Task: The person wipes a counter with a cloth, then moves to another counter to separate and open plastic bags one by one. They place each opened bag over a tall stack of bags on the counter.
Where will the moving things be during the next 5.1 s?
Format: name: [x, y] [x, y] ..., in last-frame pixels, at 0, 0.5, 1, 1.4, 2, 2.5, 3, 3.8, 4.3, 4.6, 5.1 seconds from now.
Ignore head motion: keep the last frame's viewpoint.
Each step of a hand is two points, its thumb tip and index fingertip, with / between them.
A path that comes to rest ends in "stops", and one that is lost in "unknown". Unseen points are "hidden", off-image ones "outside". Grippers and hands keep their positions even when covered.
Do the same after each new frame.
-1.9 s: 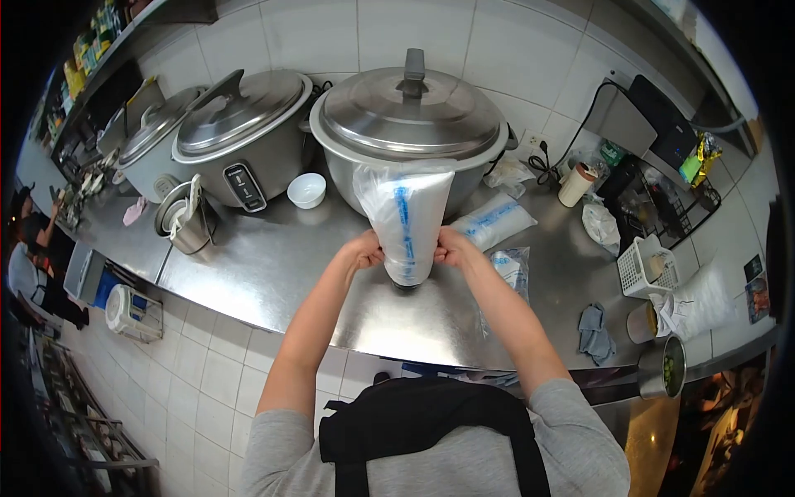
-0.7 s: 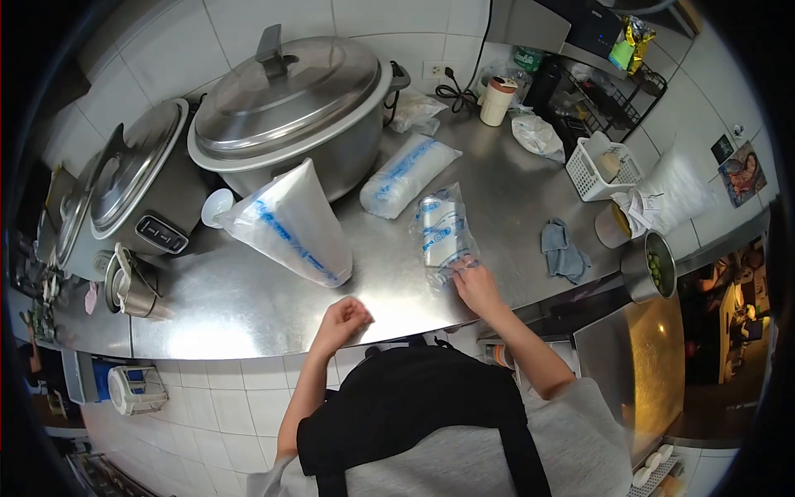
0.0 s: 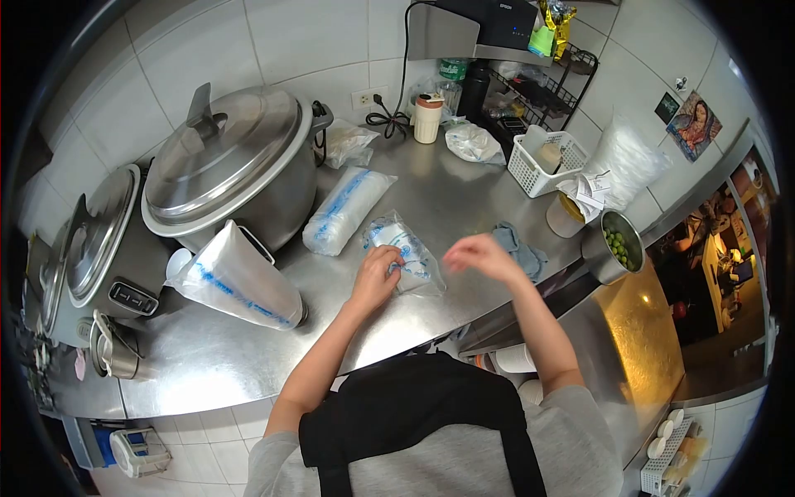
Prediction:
clear plastic bag with blue print: hidden hidden hidden [378, 272] [411, 274] [295, 337] [261, 378] [253, 364] [247, 365] [220, 391] [218, 433]
clear plastic bag with blue print: hidden hidden hidden hidden [372, 283] [266, 359] [251, 391] [207, 362] [150, 399] stops
left hand: [399, 268]/[400, 257] [396, 270]/[394, 252] [380, 278]/[383, 253] [410, 266]/[408, 249] [361, 252]/[355, 220] [274, 314]/[281, 316] [237, 366]/[244, 363] [193, 324]/[179, 322] [262, 342]/[263, 352] [257, 330]/[259, 340] [251, 359]/[240, 347]
right hand: [456, 257]/[450, 254] [449, 277]/[453, 269] [411, 271]/[406, 267] [402, 270]/[405, 268] [448, 228]/[448, 235] [350, 295]/[336, 296] [285, 352]/[284, 351] [293, 310]/[315, 300] [298, 306]/[304, 300] [268, 364]/[266, 334] [287, 350]/[284, 340]

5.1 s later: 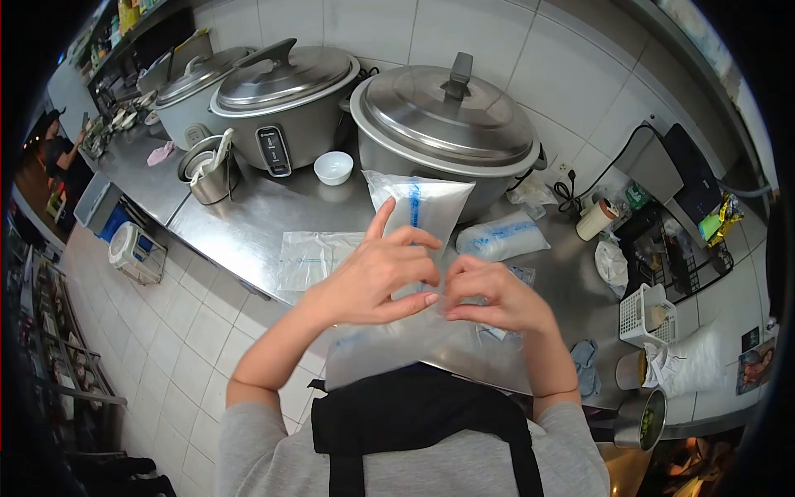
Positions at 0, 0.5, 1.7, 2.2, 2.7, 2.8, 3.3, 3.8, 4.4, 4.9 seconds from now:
clear plastic bag with blue print: [397, 335] [420, 291] [394, 174] [416, 210] [412, 222] stops
clear plastic bag with blue print: [317, 258] [317, 258] [317, 258] [317, 258] [317, 258] [317, 258] [322, 256] [324, 282] [318, 342] [368, 324]
left hand: [429, 295]/[425, 279] [421, 276]/[431, 258] [385, 203]/[390, 205] [393, 230]/[394, 234] [385, 260]/[386, 258] [389, 272]/[388, 266] [371, 274]/[365, 262] [345, 289]/[337, 291] [325, 310]/[326, 292] [360, 337]/[356, 327]
right hand: [452, 311]/[455, 301] [480, 271]/[479, 260] [456, 208]/[454, 211] [438, 229]/[438, 234] [445, 255]/[440, 253] [445, 266]/[438, 259] [439, 281]/[442, 276] [381, 307]/[381, 289] [352, 315]/[361, 314] [400, 278]/[402, 278]

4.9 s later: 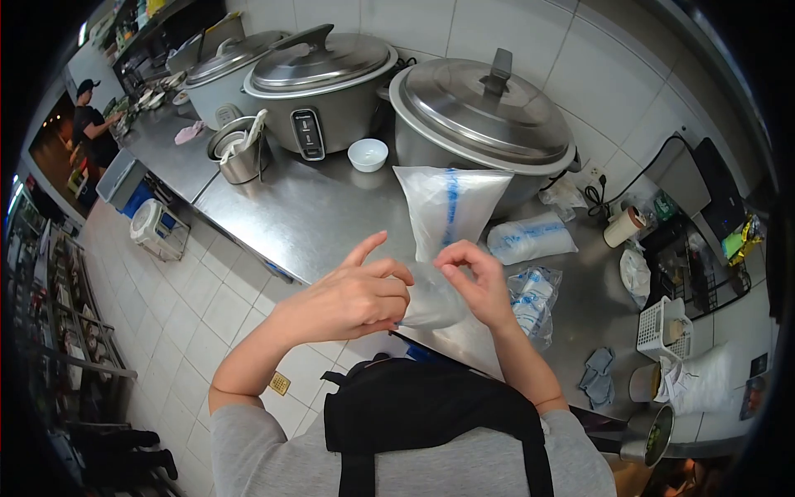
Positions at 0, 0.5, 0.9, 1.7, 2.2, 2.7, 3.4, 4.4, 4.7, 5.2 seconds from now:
clear plastic bag with blue print: [437, 308] [465, 303] [484, 233] [452, 187] [451, 187] [447, 211] [437, 221] [443, 234] [432, 226] [437, 224]
left hand: [394, 325]/[391, 315] [420, 287]/[410, 277] [431, 157]/[441, 165] [416, 215]/[422, 223] [444, 189]/[453, 195] [420, 224]/[417, 226] [389, 259]/[397, 251] [410, 296]/[410, 282] [400, 269]/[400, 254] [410, 227]/[411, 227]
right hand: [437, 269]/[438, 269] [487, 313]/[491, 304] [525, 173]/[516, 173] [474, 214]/[473, 220] [453, 191]/[449, 187] [453, 221]/[450, 224] [471, 264]/[466, 248] [455, 286]/[459, 276] [458, 268]/[458, 260] [451, 251]/[452, 256]

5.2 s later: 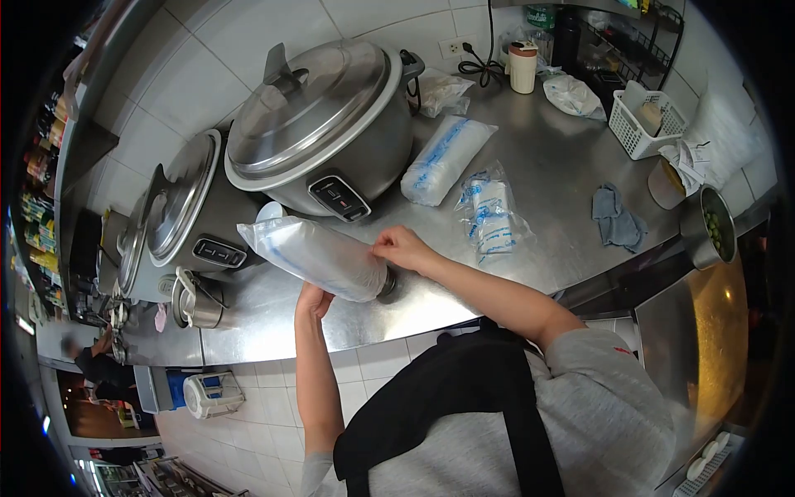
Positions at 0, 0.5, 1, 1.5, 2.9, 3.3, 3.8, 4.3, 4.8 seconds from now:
clear plastic bag with blue print: [317, 257] [312, 257] [311, 252] [310, 245] [314, 222] stops
clear plastic bag with blue print: hidden hidden hidden hidden hidden [488, 219] [431, 232] [362, 321] [340, 333]
clear plastic bag with blue print: hidden hidden hidden hidden hidden hidden [423, 253] [336, 353] [311, 369]
left hand: [328, 257]/[334, 252] [333, 256]/[341, 250] [331, 242]/[341, 238] [325, 236]/[339, 231] [490, 285]/[491, 267] [477, 248]/[476, 227] [443, 265]/[442, 247] [357, 312]/[347, 281] [326, 340]/[307, 317]
right hand: [371, 247]/[377, 249] [370, 248]/[374, 253] [365, 237]/[368, 242] [357, 215]/[358, 218] [548, 224]/[554, 221] [492, 240]/[492, 234] [440, 192]/[443, 191] [340, 284]/[335, 287] [332, 315]/[334, 331]

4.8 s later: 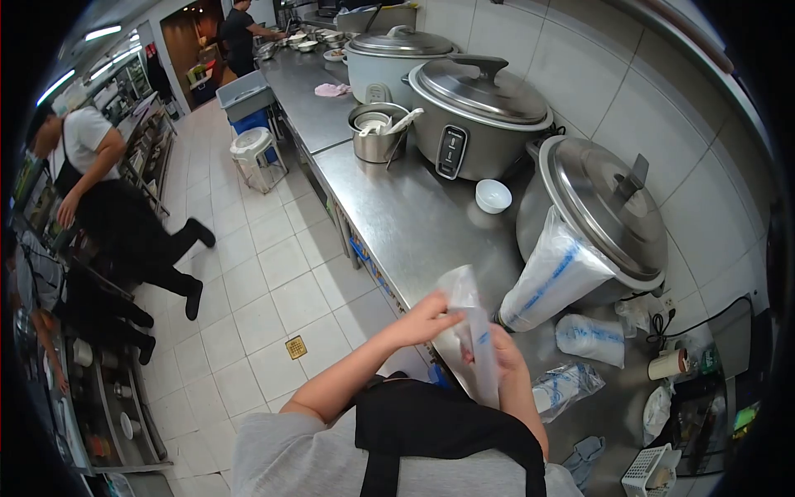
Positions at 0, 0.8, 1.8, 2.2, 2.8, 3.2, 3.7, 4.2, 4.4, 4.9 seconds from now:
clear plastic bag with blue print: [472, 329] [456, 316] [511, 334] [483, 324] [622, 386] [583, 372] [503, 363] [483, 350] [467, 330] [486, 320]
clear plastic bag with blue print: [472, 335] [457, 321] [505, 338] [478, 314] [536, 395] [535, 394] [517, 362] stops
left hand: [463, 319]/[474, 291] [439, 325]/[446, 274] [504, 301]/[506, 293] [448, 256]/[452, 272] [527, 347]/[537, 337] [520, 372]/[537, 355] [500, 294]/[516, 269] [488, 304]/[486, 307] [477, 280]/[473, 283] [497, 281]/[484, 282]
right hand: [487, 318]/[465, 320] [463, 314]/[473, 308] [532, 323]/[531, 311] [526, 352]/[525, 353] [660, 403]/[657, 409] [624, 373]/[629, 382] [546, 338]/[559, 340] [521, 346]/[532, 329] [510, 320]/[521, 313] [540, 326]/[541, 325]

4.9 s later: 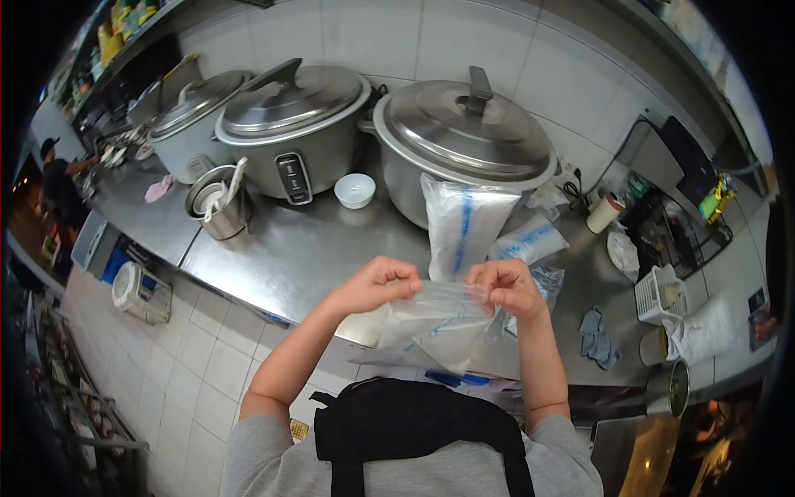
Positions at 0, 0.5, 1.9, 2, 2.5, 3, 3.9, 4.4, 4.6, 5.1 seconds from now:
clear plastic bag with blue print: [435, 323] [453, 229] [482, 156] [481, 155] [482, 171] [472, 188] [456, 233] [451, 233] [455, 231] [459, 228]
left hand: [418, 283]/[406, 290] [442, 194]/[452, 191] [454, 153]/[457, 155] [456, 155]/[459, 156] [474, 220]/[459, 193] [423, 233]/[428, 241] [429, 271]/[427, 274] [430, 254]/[427, 261] [429, 268]/[427, 276] [434, 280]/[431, 292]
right hand: [485, 295]/[485, 291] [522, 184]/[509, 175] [496, 211]/[493, 200] [493, 211]/[489, 200] [484, 226]/[486, 217] [485, 232]/[485, 222] [470, 251]/[465, 249] [461, 248]/[457, 250] [476, 260]/[473, 263] [476, 285]/[481, 281]

